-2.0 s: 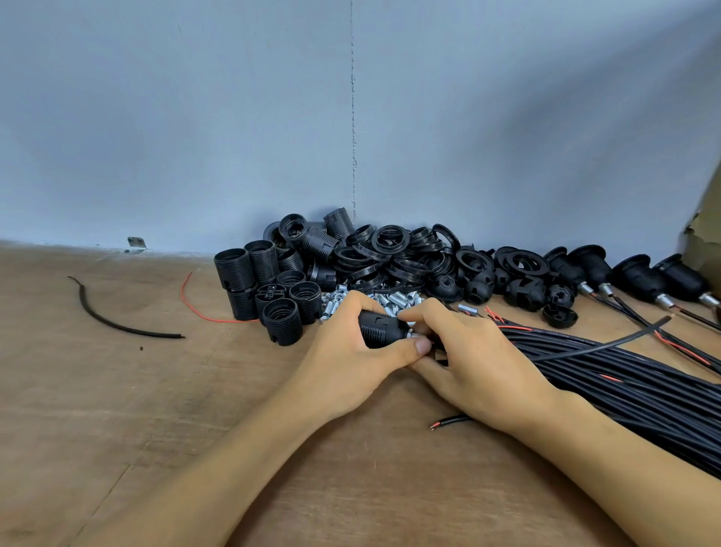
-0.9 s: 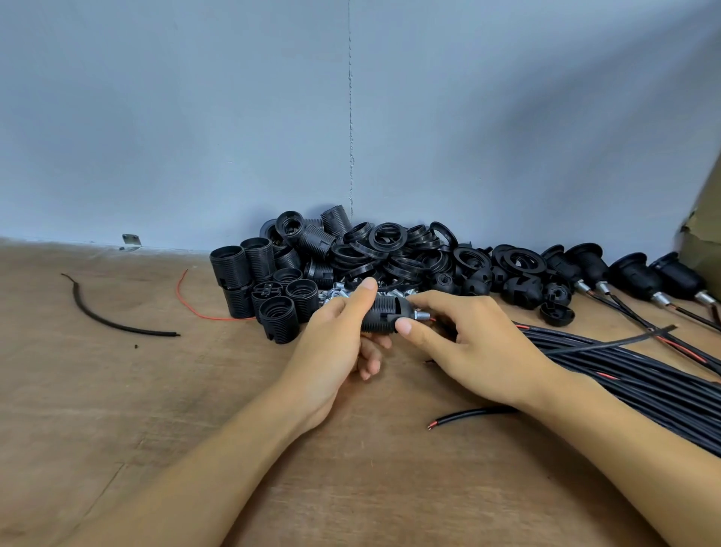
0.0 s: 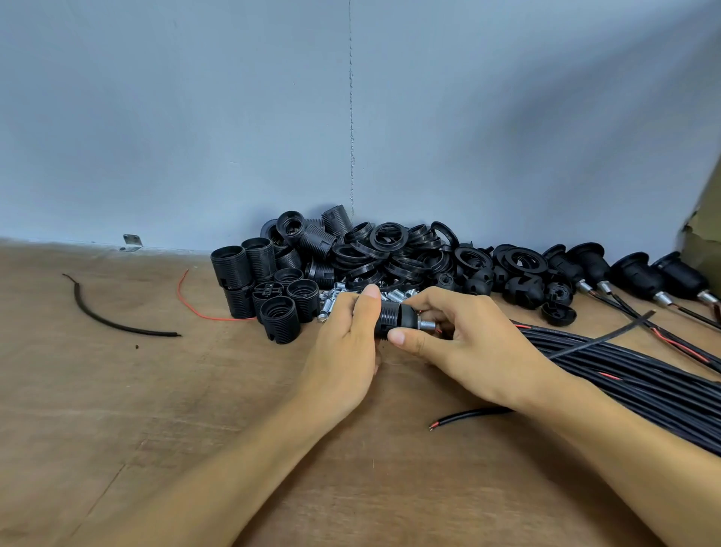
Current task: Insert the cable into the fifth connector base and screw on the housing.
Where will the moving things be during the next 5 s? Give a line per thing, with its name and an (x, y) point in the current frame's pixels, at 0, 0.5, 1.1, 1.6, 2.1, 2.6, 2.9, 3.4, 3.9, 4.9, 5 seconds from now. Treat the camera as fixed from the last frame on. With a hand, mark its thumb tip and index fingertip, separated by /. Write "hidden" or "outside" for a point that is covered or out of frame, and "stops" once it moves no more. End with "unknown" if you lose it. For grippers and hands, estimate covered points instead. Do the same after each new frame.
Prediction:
black threaded lamp socket with cable: (391, 317) (389, 313) (389, 315) (383, 335) (395, 354) (388, 349) (390, 347) (390, 345) (385, 326) (387, 324) (392, 317)
left hand: (370, 283)/(381, 318) (366, 282)/(377, 313) (381, 284)/(383, 314) (429, 333)/(393, 337) (394, 292)/(382, 343) (351, 284)/(368, 329) (342, 286)/(365, 325) (346, 292)/(363, 326) (360, 287)/(376, 328) (362, 291)/(364, 325) (376, 288)/(375, 314)
right hand: (390, 333)/(393, 311) (385, 330)/(392, 315) (386, 340)/(393, 315) (396, 369)/(391, 343) (380, 372)/(385, 351) (378, 374)/(394, 355) (382, 372)/(405, 360) (379, 367)/(416, 364) (402, 304)/(424, 363) (396, 314)/(422, 352) (400, 320)/(421, 336)

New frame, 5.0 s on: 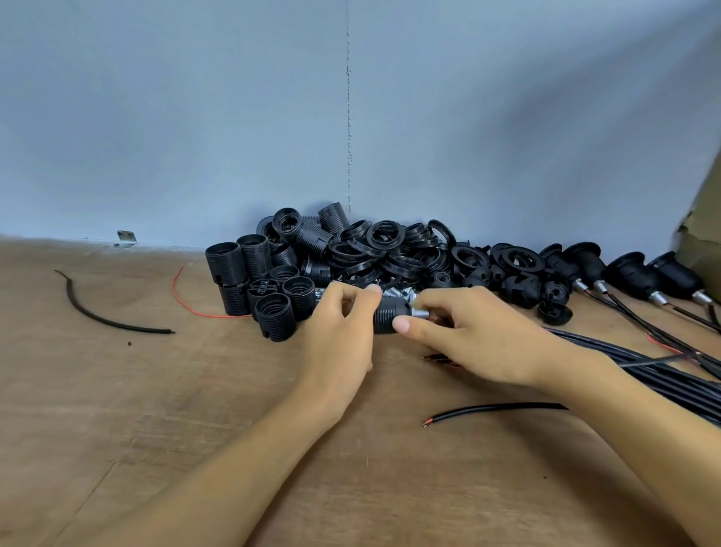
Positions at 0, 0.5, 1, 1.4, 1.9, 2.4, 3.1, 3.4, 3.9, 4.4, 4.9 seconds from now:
black threaded lamp socket with cable: (389, 315) (401, 309) (407, 322) (399, 312) (414, 330) (415, 336) (417, 306) (414, 304) (406, 304) (421, 297) (422, 305)
black plastic shade ring: hidden hidden (412, 258) (414, 239) (400, 289) (373, 296) (387, 301) (386, 299) (386, 296) (394, 295) (393, 304)
left hand: (373, 285)/(371, 312) (408, 314)/(386, 299) (417, 334)/(402, 306) (390, 330)/(394, 300) (406, 317)/(409, 293) (384, 306)/(388, 311) (388, 308)/(382, 341) (383, 307)/(376, 342) (384, 285)/(392, 313) (397, 317)/(386, 267) (394, 323)/(394, 268)
right hand: (397, 318)/(417, 334) (422, 315)/(414, 293) (408, 262)/(403, 251) (434, 221)/(424, 230) (426, 277)/(417, 300) (412, 350)/(404, 326) (421, 325)/(405, 277) (416, 312)/(416, 283) (422, 298)/(415, 293) (441, 271)/(422, 296) (425, 315)/(417, 297)

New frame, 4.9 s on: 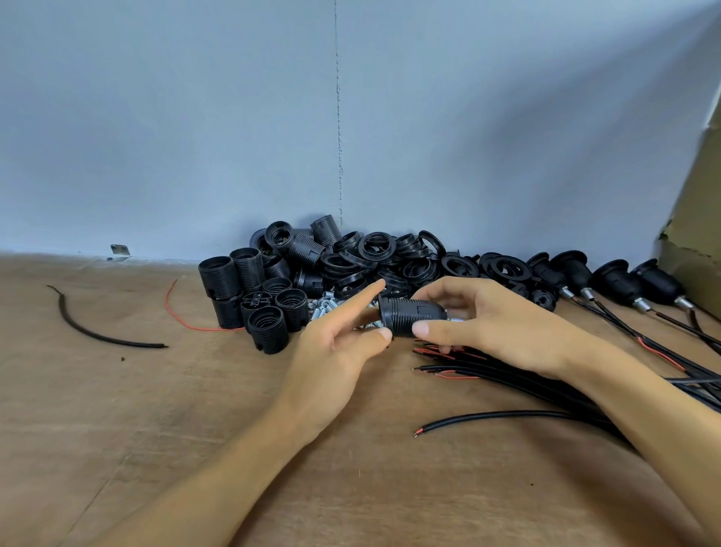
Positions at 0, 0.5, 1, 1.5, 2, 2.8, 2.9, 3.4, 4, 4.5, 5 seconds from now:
black threaded lamp socket with cable: (411, 317) (404, 321) (405, 324) (399, 331) (404, 318) (413, 321) (412, 311) (413, 316) (413, 316) (408, 299) (451, 259)
black plastic shade ring: (383, 316) (379, 320) (378, 324) (376, 321) (377, 319) (391, 323) (392, 311) (392, 316) (392, 316) (388, 301) (431, 258)
left hand: (384, 335)/(384, 280) (376, 326)/(379, 293) (374, 332)/(381, 296) (372, 333)/(382, 297) (374, 333)/(377, 295) (367, 300)/(389, 292) (359, 300)/(386, 314) (360, 301)/(386, 305) (380, 311)/(393, 276) (371, 308)/(382, 324) (370, 308)/(384, 328)
right hand: (415, 326)/(407, 309) (411, 325)/(408, 307) (407, 335)/(408, 312) (405, 342)/(403, 320) (406, 331)/(404, 300) (414, 321)/(409, 299) (418, 317)/(412, 298) (416, 318)/(412, 300) (414, 319)/(411, 297) (410, 317)/(410, 278) (453, 266)/(465, 238)

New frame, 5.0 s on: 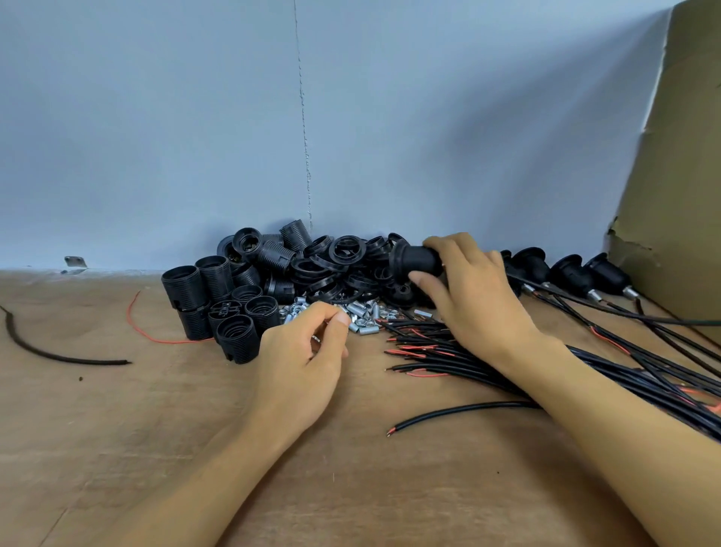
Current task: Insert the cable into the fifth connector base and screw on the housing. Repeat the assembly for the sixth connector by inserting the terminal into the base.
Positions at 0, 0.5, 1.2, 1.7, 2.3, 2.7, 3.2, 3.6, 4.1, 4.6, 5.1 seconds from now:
black threaded lamp socket with cable: (418, 261) (527, 238) (518, 245) stops
black plastic shade ring: (399, 261) (523, 229) (515, 235) stops
small threaded metal tube: hidden hidden hidden hidden (371, 333) hidden hidden hidden hidden (348, 329) (347, 330)
left hand: (341, 312)/(355, 331) (342, 315)/(356, 333) (353, 324)/(361, 338) (375, 365)/(367, 379) (312, 345)/(303, 325) (313, 337)/(296, 324) (322, 333)/(292, 337) (309, 341)/(296, 357) (322, 335)/(315, 344) (332, 327)/(342, 321) (338, 334)/(342, 318)
right hand: (420, 268)/(432, 240) (527, 259)/(547, 237) (460, 255)/(460, 234) (369, 320)/(357, 317) (366, 332)/(362, 321) (355, 335)/(355, 330) (342, 353)/(320, 344) (345, 350)/(324, 343) (343, 353)/(328, 340) (345, 330)/(343, 325) (348, 330)/(342, 325)

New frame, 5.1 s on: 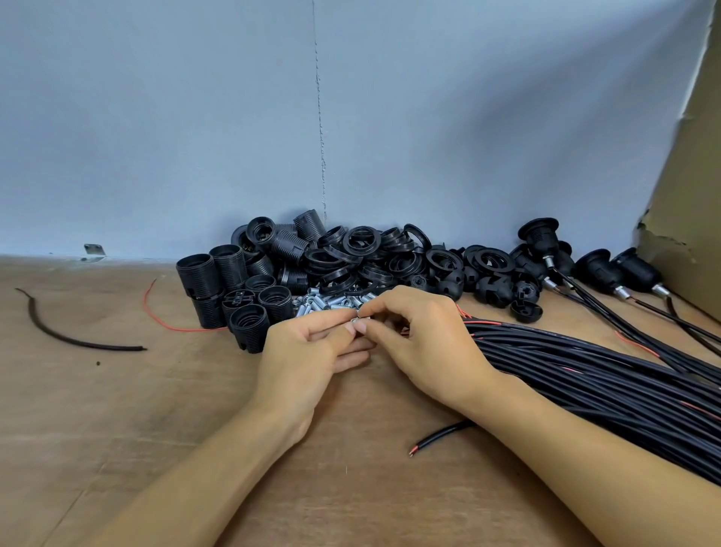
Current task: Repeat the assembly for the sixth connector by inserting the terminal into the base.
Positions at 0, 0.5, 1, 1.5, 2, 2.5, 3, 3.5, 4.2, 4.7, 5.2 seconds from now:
small threaded metal tube: (360, 321) (360, 316) stops
small metal nut: (355, 323) (351, 316) (354, 308) stops
left hand: (352, 325)/(356, 310) (350, 322)/(347, 302) (351, 313)/(357, 306) (359, 324)/(359, 302) (355, 323)/(355, 304) (357, 322)/(357, 302) (361, 323)/(357, 300) (364, 317)/(353, 300) (361, 312)/(357, 303) (360, 322)/(354, 306) (358, 313)/(362, 306)
right hand: (362, 322)/(356, 317) (371, 316)/(357, 307) (368, 313)/(356, 303) (371, 293)/(379, 339) (367, 296)/(369, 321) (366, 297)/(367, 323) (366, 310)/(365, 316) (368, 306)/(368, 314) (369, 307)/(368, 315) (369, 305)/(369, 316) (365, 305)/(357, 318)

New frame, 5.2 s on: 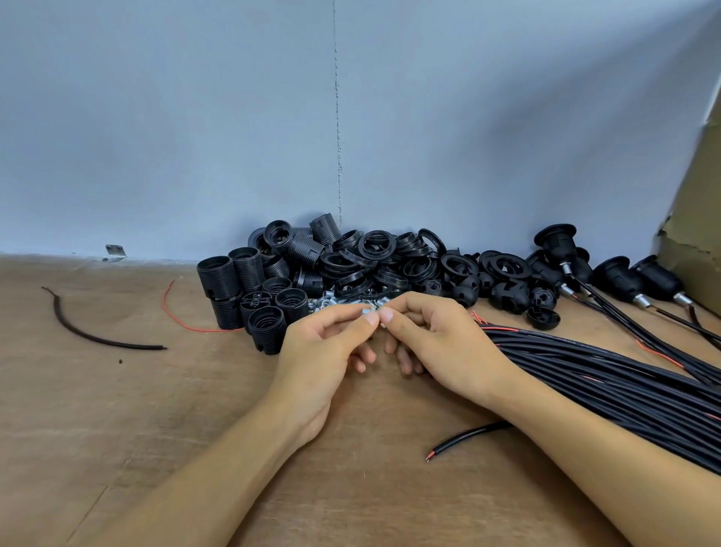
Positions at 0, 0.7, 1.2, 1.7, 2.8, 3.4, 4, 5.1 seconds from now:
black domed socket base cap: (464, 293) (464, 294) (399, 294) (392, 312) (387, 303) (384, 304) (383, 307) (384, 310)
left hand: (375, 317)/(379, 310) (377, 320)/(383, 305) (371, 325)/(372, 316) (368, 321)/(372, 318) (357, 312)/(367, 310) (357, 311)/(365, 308) (358, 313)/(365, 308) (361, 317)/(372, 321)
right hand: (382, 309)/(374, 322) (465, 301)/(461, 286) (403, 309)/(408, 306) (398, 327)/(403, 318) (398, 291)/(388, 307) (404, 268)/(409, 350) (404, 270)/(398, 294) (377, 333)/(381, 293)

